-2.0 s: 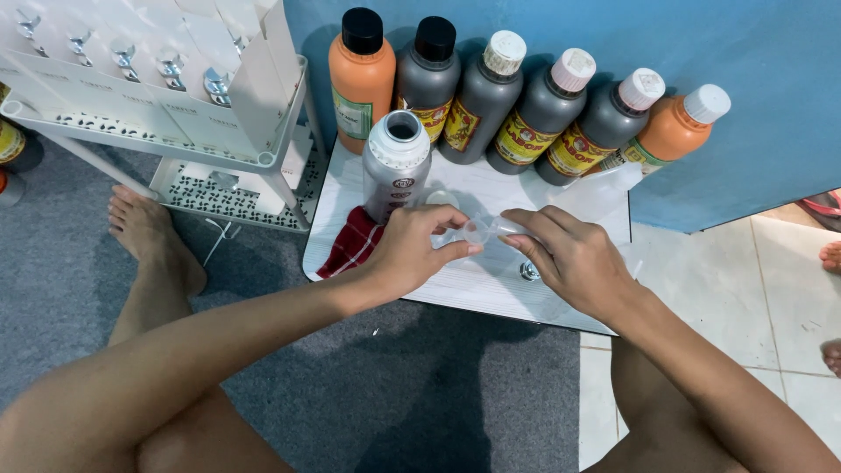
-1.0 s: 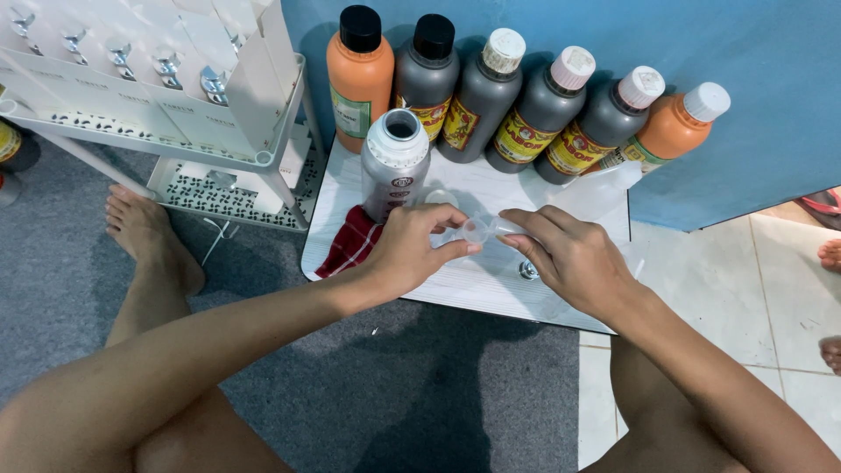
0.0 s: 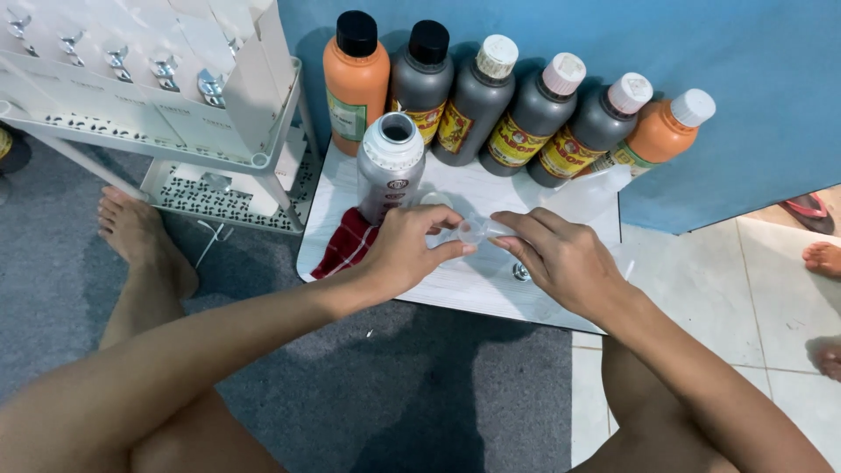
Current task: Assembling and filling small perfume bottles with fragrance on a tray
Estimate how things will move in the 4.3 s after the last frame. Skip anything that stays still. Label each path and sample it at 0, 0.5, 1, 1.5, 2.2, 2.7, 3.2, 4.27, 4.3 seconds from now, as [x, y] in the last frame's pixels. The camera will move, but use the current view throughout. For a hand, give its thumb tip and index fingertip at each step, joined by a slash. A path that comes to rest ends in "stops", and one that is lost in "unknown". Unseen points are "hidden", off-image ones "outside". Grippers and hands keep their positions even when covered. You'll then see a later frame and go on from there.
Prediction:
clear plastic graduated cylinder: [523, 238] [523, 236] [522, 237] [522, 237] [523, 234] [532, 223] [530, 232] [500, 219] [495, 214]
small clear plastic funnel: [469, 233] [470, 232] [470, 232] [470, 230] [470, 231] [469, 228] [486, 148] [520, 190] [521, 185]
left hand: [469, 246]/[462, 225] [469, 246]/[462, 226] [469, 246]/[464, 226] [472, 247]/[465, 226] [472, 245]/[464, 224] [475, 244]/[467, 221] [523, 181]/[512, 153] [518, 213]/[517, 148] [512, 210]/[513, 142]
right hand: [499, 237]/[495, 219] [501, 233]/[495, 215] [498, 237]/[495, 217] [500, 236]/[495, 217] [501, 235]/[496, 214] [515, 224]/[508, 196] [540, 223]/[540, 198] [523, 220]/[540, 179] [532, 217]/[548, 175]

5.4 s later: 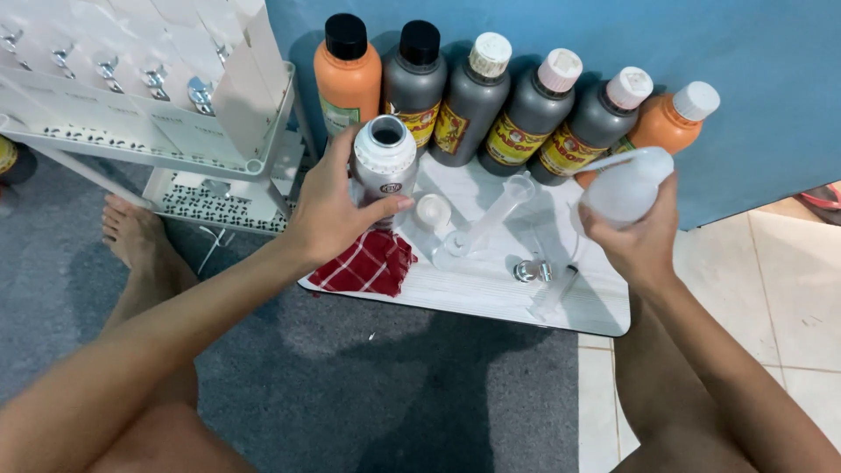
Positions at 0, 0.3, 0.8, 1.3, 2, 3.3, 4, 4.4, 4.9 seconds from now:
translucent squeeze wash bottle with bent spout: [623, 191] [603, 204] [612, 202] [614, 200] [724, 224] [729, 344] [603, 250] [593, 251] [593, 253]
left hand: [415, 198]/[367, 124] [415, 199]/[370, 126] [415, 199]/[369, 124] [410, 205]/[373, 126] [179, 234]/[180, 241] outside [405, 426]/[368, 447] [417, 409]/[373, 433] [420, 402]/[375, 427]
right hand: [572, 210]/[634, 165] [561, 226]/[607, 183] [567, 225]/[616, 183] [581, 228]/[619, 182] [675, 244]/[722, 212] [676, 353]/[726, 332] [562, 253]/[620, 229] [553, 254]/[605, 230] [548, 254]/[603, 235]

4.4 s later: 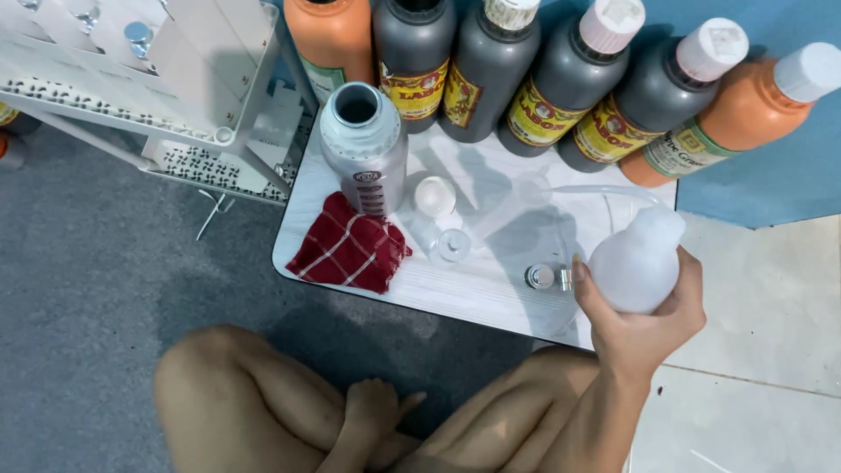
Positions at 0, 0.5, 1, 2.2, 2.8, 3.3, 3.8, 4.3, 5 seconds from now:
translucent squeeze wash bottle with bent spout: [636, 265] [634, 267] [646, 272] [671, 263] [667, 258] [659, 255] [656, 255] [657, 256] [673, 266]
left hand: [424, 399]/[377, 417] [428, 392]/[381, 410] [428, 391]/[382, 404] [406, 386]/[377, 373] [414, 421]/[383, 397] [415, 420]/[376, 409] [415, 416]/[370, 417] [416, 416]/[369, 413] [407, 350]/[393, 357]
right hand: [581, 265]/[656, 241] [576, 264]/[652, 247] [592, 266]/[666, 243] [616, 249]/[701, 232] [613, 248]/[686, 240] [602, 251]/[692, 233] [599, 250]/[687, 234] [596, 251]/[685, 235] [610, 258]/[702, 245]

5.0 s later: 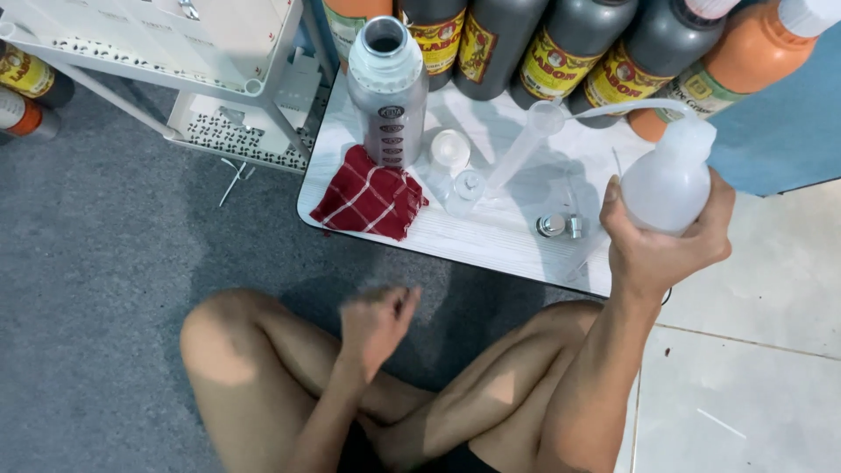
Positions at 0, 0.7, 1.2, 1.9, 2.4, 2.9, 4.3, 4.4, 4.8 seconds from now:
clear plastic graduated cylinder: [516, 154] [516, 154] [516, 154] [516, 154] [516, 154] [516, 154] [682, 128] [706, 126] [808, 123]
translucent squeeze wash bottle with bent spout: [665, 184] [645, 180] [642, 181] [651, 181] [724, 164] [644, 160] [657, 209] stops
left hand: [416, 297]/[402, 305] [433, 186]/[346, 112] [433, 183]/[345, 114] [432, 181]/[345, 112] [434, 182]/[349, 112] [435, 181]/[350, 113] [437, 182]/[354, 113] [437, 181]/[355, 112] [437, 176]/[356, 106]
right hand: [608, 183]/[690, 161] [603, 177]/[680, 159] [603, 175]/[679, 157] [603, 174]/[683, 155] [684, 146]/[747, 134] [609, 158]/[660, 137] [654, 133]/[683, 114] [684, 129]/[715, 104] outside

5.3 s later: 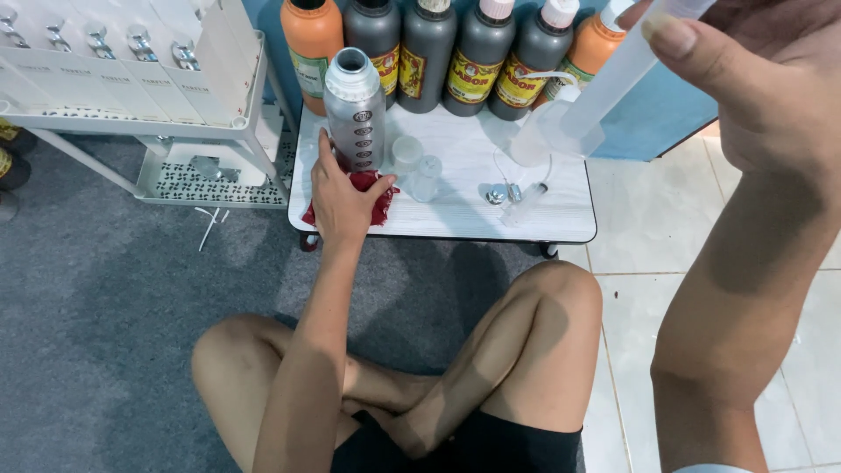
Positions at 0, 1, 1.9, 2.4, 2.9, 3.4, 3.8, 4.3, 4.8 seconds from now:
clear plastic graduated cylinder: [623, 68] [488, 127] [476, 132] [476, 132] [476, 132] [476, 132] [476, 132] [499, 109] [564, 49]
small clear plastic funnel: hidden [509, 95] [492, 100] [492, 100] [492, 100] [492, 100] [492, 100] [524, 69] hidden
translucent squeeze wash bottle with bent spout: [539, 131] [539, 131] [553, 119] [555, 126] [556, 128] [553, 130] [547, 124] stops
right hand: [660, 40]/outside [474, 139]/[483, 123] [518, 134]/[566, 108] [520, 145]/[564, 117] [519, 145]/[562, 119] [516, 143]/[557, 119] [525, 131]/[588, 103] [482, 130]/[497, 112] [547, 65]/[569, 29]

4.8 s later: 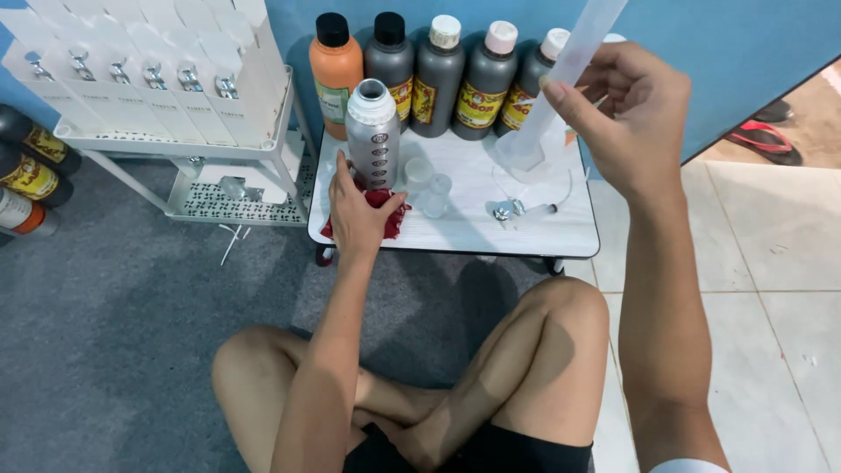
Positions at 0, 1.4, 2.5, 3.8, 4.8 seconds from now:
clear plastic graduated cylinder: [562, 79] [412, 285] [415, 288] [553, 187] [559, 198]
small clear plastic funnel: hidden [436, 202] [449, 176] stops
left hand: [405, 199]/[338, 156] [435, 225]/[442, 203] [406, 192]/[404, 161] [338, 190]/[327, 183] [336, 190]/[323, 178]
right hand: [548, 93]/[567, 62] [417, 296]/[414, 277] [422, 296]/[418, 280] [549, 181]/[556, 171] [549, 187]/[557, 188]

